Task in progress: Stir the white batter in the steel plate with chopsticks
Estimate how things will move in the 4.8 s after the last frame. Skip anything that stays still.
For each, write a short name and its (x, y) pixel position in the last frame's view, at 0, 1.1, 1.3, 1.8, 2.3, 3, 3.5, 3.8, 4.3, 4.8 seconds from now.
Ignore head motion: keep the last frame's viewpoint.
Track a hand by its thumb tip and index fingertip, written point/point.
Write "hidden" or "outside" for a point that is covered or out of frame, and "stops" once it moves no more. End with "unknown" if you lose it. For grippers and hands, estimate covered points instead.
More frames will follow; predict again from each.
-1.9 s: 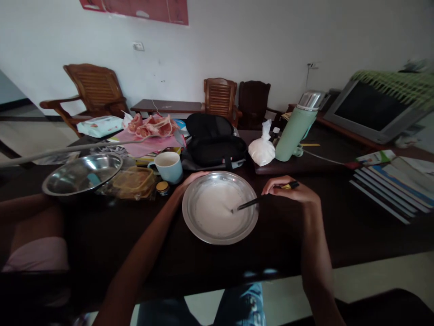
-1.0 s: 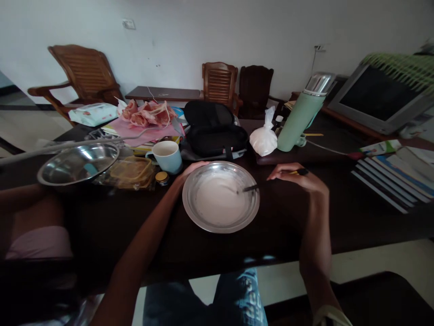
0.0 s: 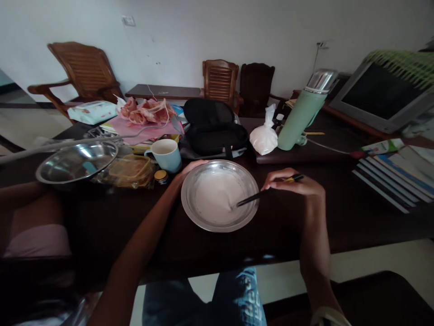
pair of black chopsticks: (269, 191) (251, 179) (268, 193) (247, 194) (243, 186) (266, 193) (248, 195) (275, 186) (274, 188) (259, 195)
right hand: (263, 186)/(260, 190) (256, 177)/(250, 181) (263, 185)/(259, 191) (254, 189)/(249, 192) (253, 183)/(246, 186) (261, 190)/(256, 194) (255, 189)/(250, 193) (270, 179)/(266, 185) (268, 182)/(266, 187) (260, 187)/(258, 192)

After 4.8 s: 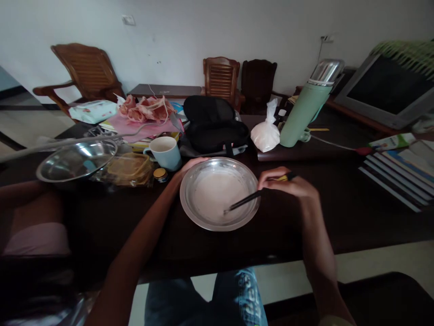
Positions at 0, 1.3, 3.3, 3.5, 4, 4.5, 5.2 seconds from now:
pair of black chopsticks: (260, 193) (262, 173) (265, 192) (258, 175) (266, 188) (250, 181) (246, 188)
right hand: (261, 184)/(259, 190) (262, 170)/(258, 175) (259, 181)/(258, 188) (258, 174)/(255, 178) (261, 179)/(260, 185) (257, 175)/(256, 180) (258, 181)/(255, 186)

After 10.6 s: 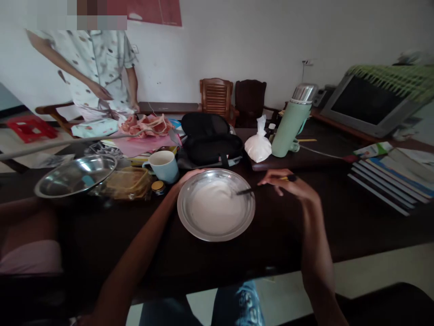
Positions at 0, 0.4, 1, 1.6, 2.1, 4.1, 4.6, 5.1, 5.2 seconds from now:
pair of black chopsticks: (264, 186) (269, 185) (248, 186) (243, 203) (254, 185) (262, 202) (239, 198) (261, 187) (252, 205)
right hand: (256, 183)/(254, 189) (256, 183)/(254, 189) (251, 182)/(249, 188) (252, 192)/(251, 198) (255, 182)/(253, 188) (256, 195)/(254, 201) (250, 194)/(245, 198) (256, 188)/(251, 192) (255, 196)/(251, 202)

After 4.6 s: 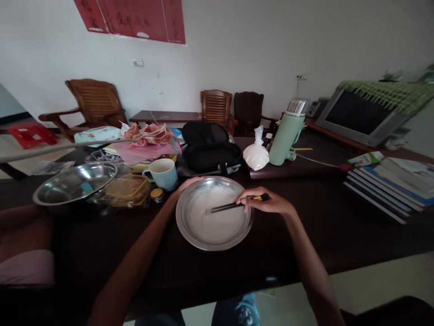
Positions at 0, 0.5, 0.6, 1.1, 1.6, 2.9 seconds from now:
pair of black chopsticks: (239, 204) (260, 193) (252, 212) (248, 194) (261, 212) (266, 197)
right hand: (250, 201)/(244, 204) (255, 194)/(251, 198) (255, 202)/(251, 208) (254, 197)/(248, 200) (255, 203)/(252, 209) (255, 194)/(253, 199)

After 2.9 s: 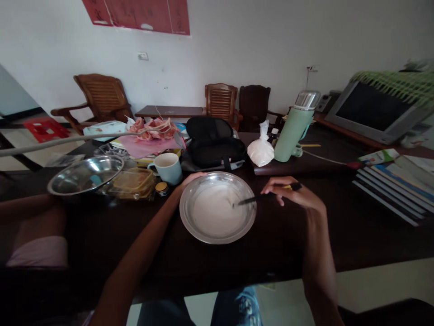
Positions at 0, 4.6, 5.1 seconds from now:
pair of black chopsticks: (268, 195) (252, 189) (245, 192)
right hand: (257, 191)/(254, 196) (251, 183)/(250, 190) (250, 188)/(247, 193)

